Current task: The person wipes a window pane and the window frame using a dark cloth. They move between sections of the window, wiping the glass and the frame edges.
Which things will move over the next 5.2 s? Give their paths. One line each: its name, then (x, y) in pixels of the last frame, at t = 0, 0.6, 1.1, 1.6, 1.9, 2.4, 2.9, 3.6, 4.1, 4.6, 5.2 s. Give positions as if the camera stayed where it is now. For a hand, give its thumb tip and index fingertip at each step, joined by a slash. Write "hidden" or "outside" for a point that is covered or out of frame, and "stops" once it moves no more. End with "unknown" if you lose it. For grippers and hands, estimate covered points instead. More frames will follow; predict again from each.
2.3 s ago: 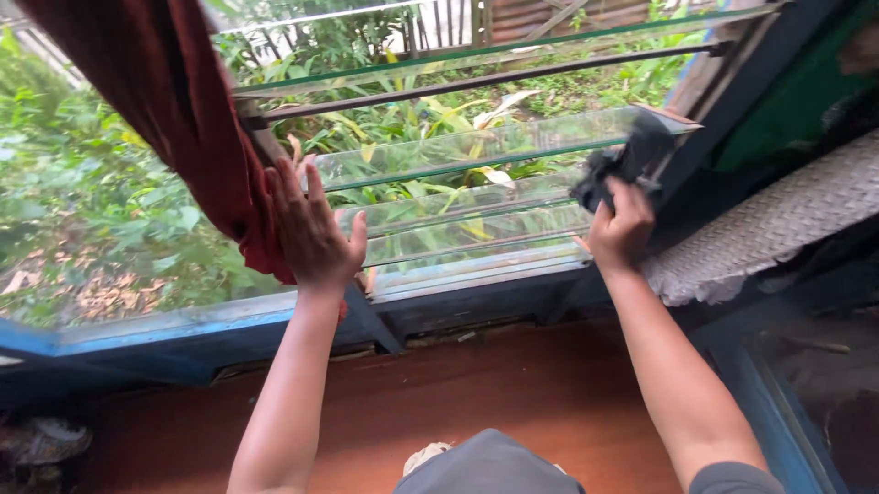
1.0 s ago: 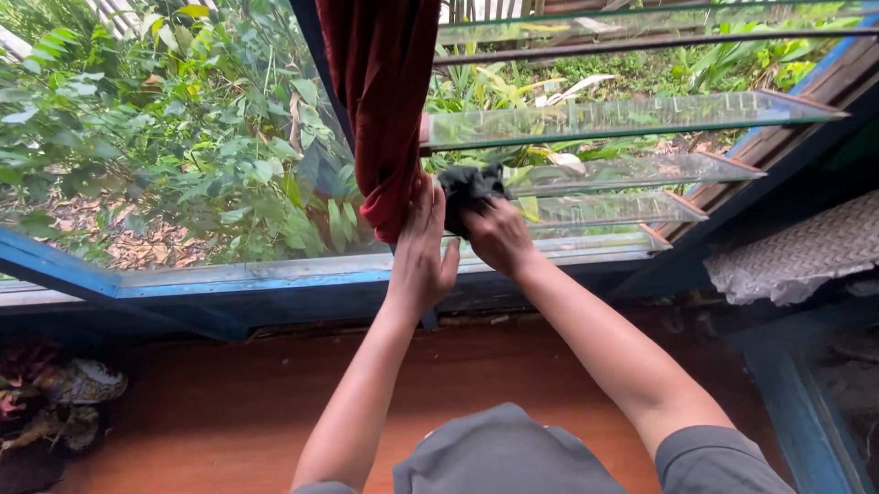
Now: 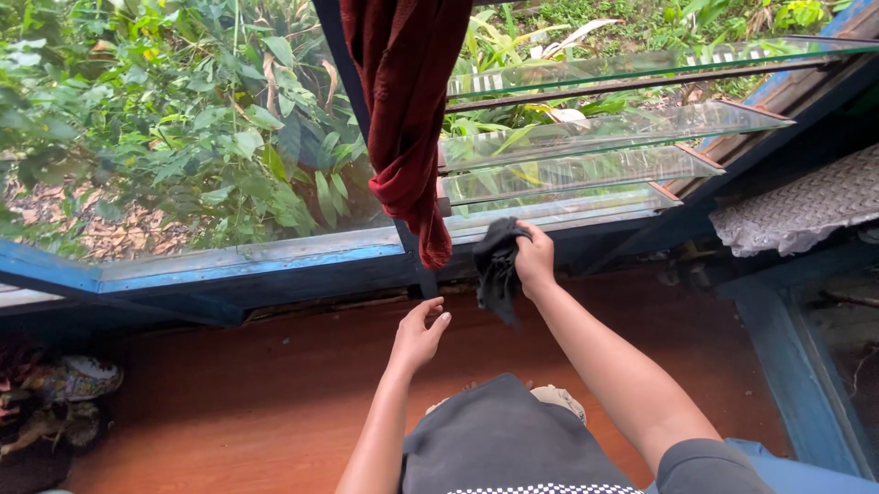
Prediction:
dark cloth: (497, 263) (466, 203) (469, 204) (515, 238) (577, 210) (639, 233) (647, 245) (670, 261) (634, 227) (613, 238) (585, 259)
left hand: (448, 317)/(442, 302) (438, 327)/(432, 316) (466, 308)/(458, 300) (497, 298)/(488, 290) (541, 250)/(536, 219) (602, 263)/(617, 216) (635, 252)/(673, 207) (632, 273)/(669, 228) (582, 279)/(596, 232) (572, 281)/(576, 233) (529, 291)/(509, 252)
right hand: (520, 233)/(514, 219) (472, 226)/(460, 215) (478, 180)/(469, 166) (548, 233)/(537, 222) (590, 204)/(583, 192) (671, 244)/(667, 233) (672, 237)/(671, 227) (698, 266)/(702, 256) (629, 232)/(635, 219) (604, 250)/(608, 235) (588, 277)/(582, 256)

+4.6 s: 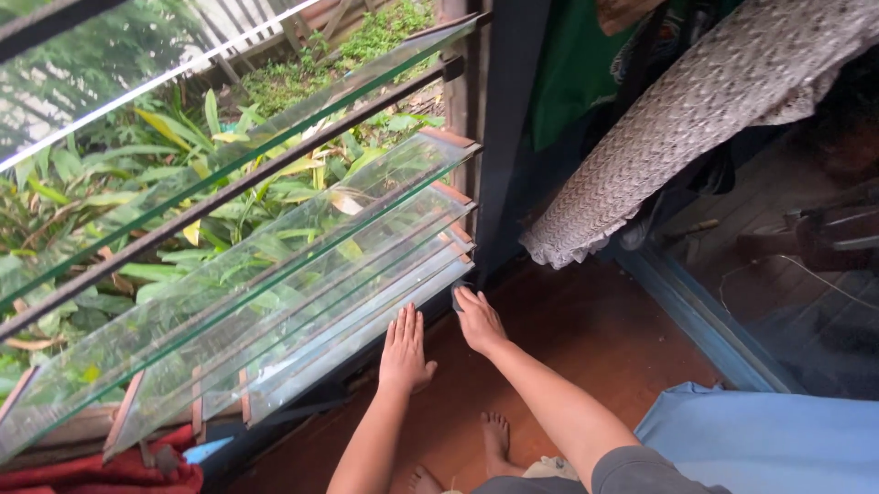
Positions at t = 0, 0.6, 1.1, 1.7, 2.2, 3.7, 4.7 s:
dark cloth: (461, 292) (448, 325) (384, 334) (284, 402) (300, 443) outside outside
left hand: (437, 367)/(418, 315) (405, 396)/(364, 370) (350, 438)/(301, 432) (301, 457)/(252, 454) (302, 463)/(261, 453) outside/(363, 480) outside/(386, 471)
right hand: (458, 310)/(456, 291) (459, 342)/(445, 323) (392, 376)/(373, 358) (311, 413)/(284, 401) (300, 432)/(276, 417) outside outside/(388, 476)

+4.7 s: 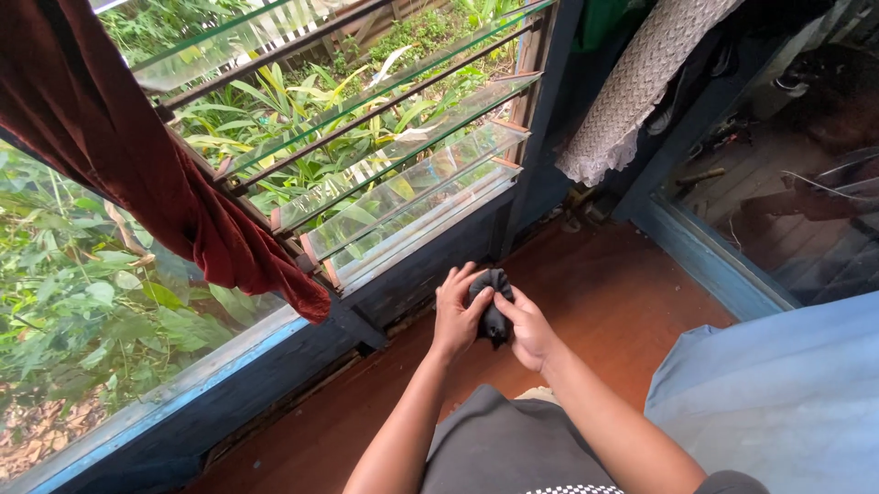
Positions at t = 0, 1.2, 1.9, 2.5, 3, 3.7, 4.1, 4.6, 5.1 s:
dark cloth: (492, 302) (611, 24) outside outside (601, 12) outside outside (561, 99) (580, 58)
left hand: (491, 290)/(487, 275) (549, 62)/outside (538, 29)/outside (542, 16)/outside (538, 34)/outside (536, 29)/outside (538, 24)/(514, 15) stops
right hand: (494, 295)/(488, 282) (605, 44)/(639, 10) outside outside (608, 19)/(622, 6) outside outside (570, 99)/(575, 91) (595, 62)/(589, 43)

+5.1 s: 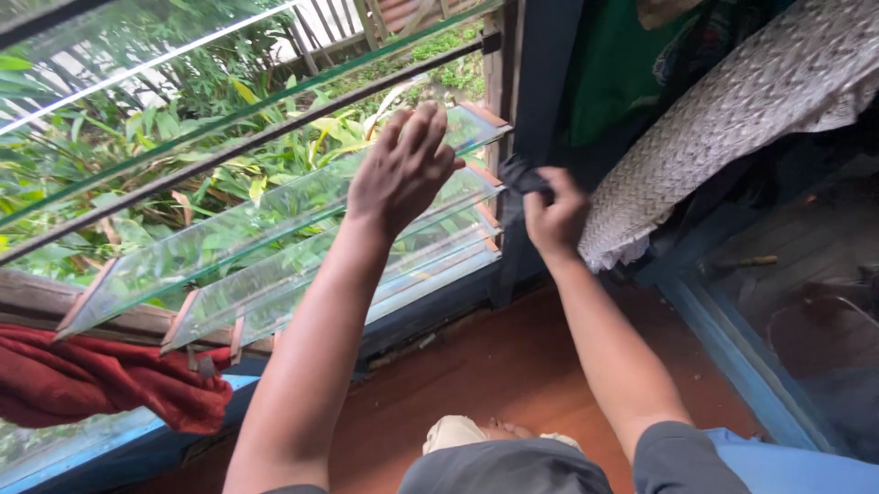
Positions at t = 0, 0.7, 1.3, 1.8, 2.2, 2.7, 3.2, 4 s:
dark cloth: (523, 182) (501, 135) (524, 217) (500, 223) (531, 239) (516, 275) (525, 272) (490, 286)
left hand: (460, 162)/(433, 148) (459, 166)/(435, 155) (457, 166)/(428, 153) (455, 169)/(426, 160) (458, 170)/(426, 161) (457, 208)/(461, 196) (454, 275)/(473, 240) (423, 295)/(442, 259)
right hand: (540, 189)/(535, 168) (536, 131)/(509, 109) (538, 224)/(524, 196) (514, 235)/(506, 216) (536, 240)/(541, 238) (521, 277)/(526, 268) (527, 280)/(530, 265) (494, 286)/(495, 277)

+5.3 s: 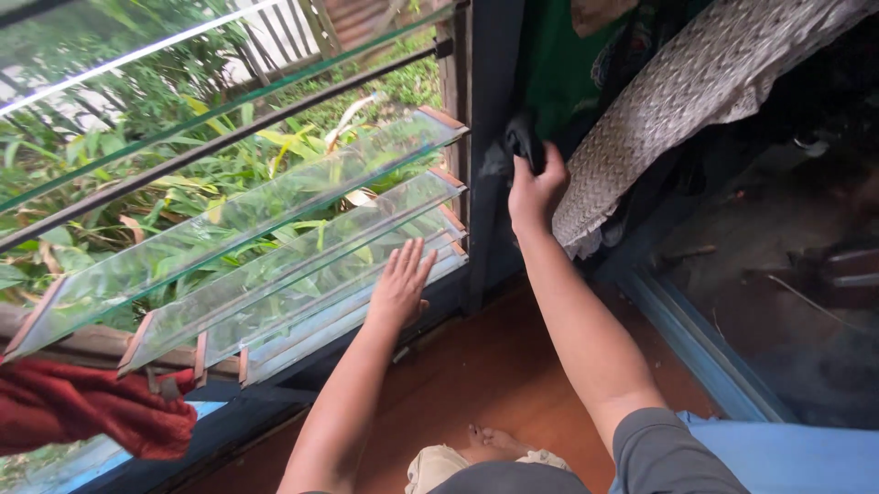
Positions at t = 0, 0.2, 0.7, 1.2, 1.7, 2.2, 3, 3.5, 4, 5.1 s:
dark cloth: (523, 144) (481, 175) (492, 97) outside (541, 28) (497, 128) (488, 208) (392, 260) (147, 397) (25, 368)
left hand: (426, 310)/(435, 254) (430, 311)/(433, 267) (430, 205)/(439, 167) (400, 110)/(366, 11) (401, 102)/(365, 10) (400, 114)/(365, 29) (424, 207)/(400, 144) (382, 267)/(378, 249) (132, 422)/(115, 414) (17, 385)/(14, 381)
right hand: (518, 157)/(523, 149) (482, 187)/(480, 180) (507, 125)/(509, 106) (541, 10)/outside (548, 38)/(561, 9) (514, 138)/(503, 121) (498, 200)/(493, 196) (404, 278)/(397, 248) (226, 360)/(201, 340) (65, 387)/(46, 369)

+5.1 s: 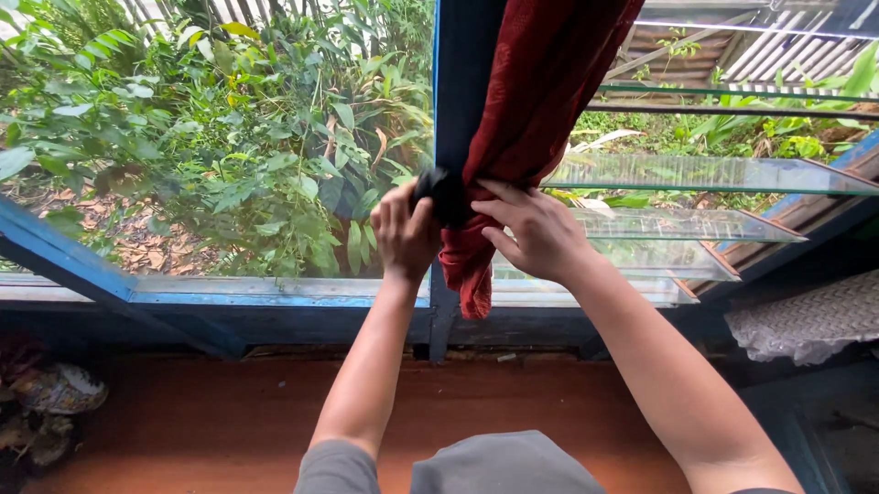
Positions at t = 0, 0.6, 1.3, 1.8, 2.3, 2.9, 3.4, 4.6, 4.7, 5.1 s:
dark cloth: (442, 196) (415, 133) (458, 343) (439, 346) (377, 198) (431, 292) (406, 333) (375, 362) (372, 364) (374, 417)
left hand: (431, 204)/(429, 200) (434, 170)/(411, 140) (438, 340)/(447, 323) (426, 354)/(418, 312) (376, 215)/(374, 178) (417, 292)/(428, 275) (404, 329)/(420, 327) (346, 339)/(359, 347) (377, 356)/(385, 362) (386, 395)/(393, 420)
right hand: (482, 228)/(476, 207) (473, 253)/(461, 236) (466, 358)/(473, 314) (456, 343)/(450, 332) (408, 299)/(416, 282) (408, 353)/(409, 339) (402, 339)/(415, 306) (379, 367)/(394, 351) (362, 389)/(381, 368) (356, 440)/(374, 402)

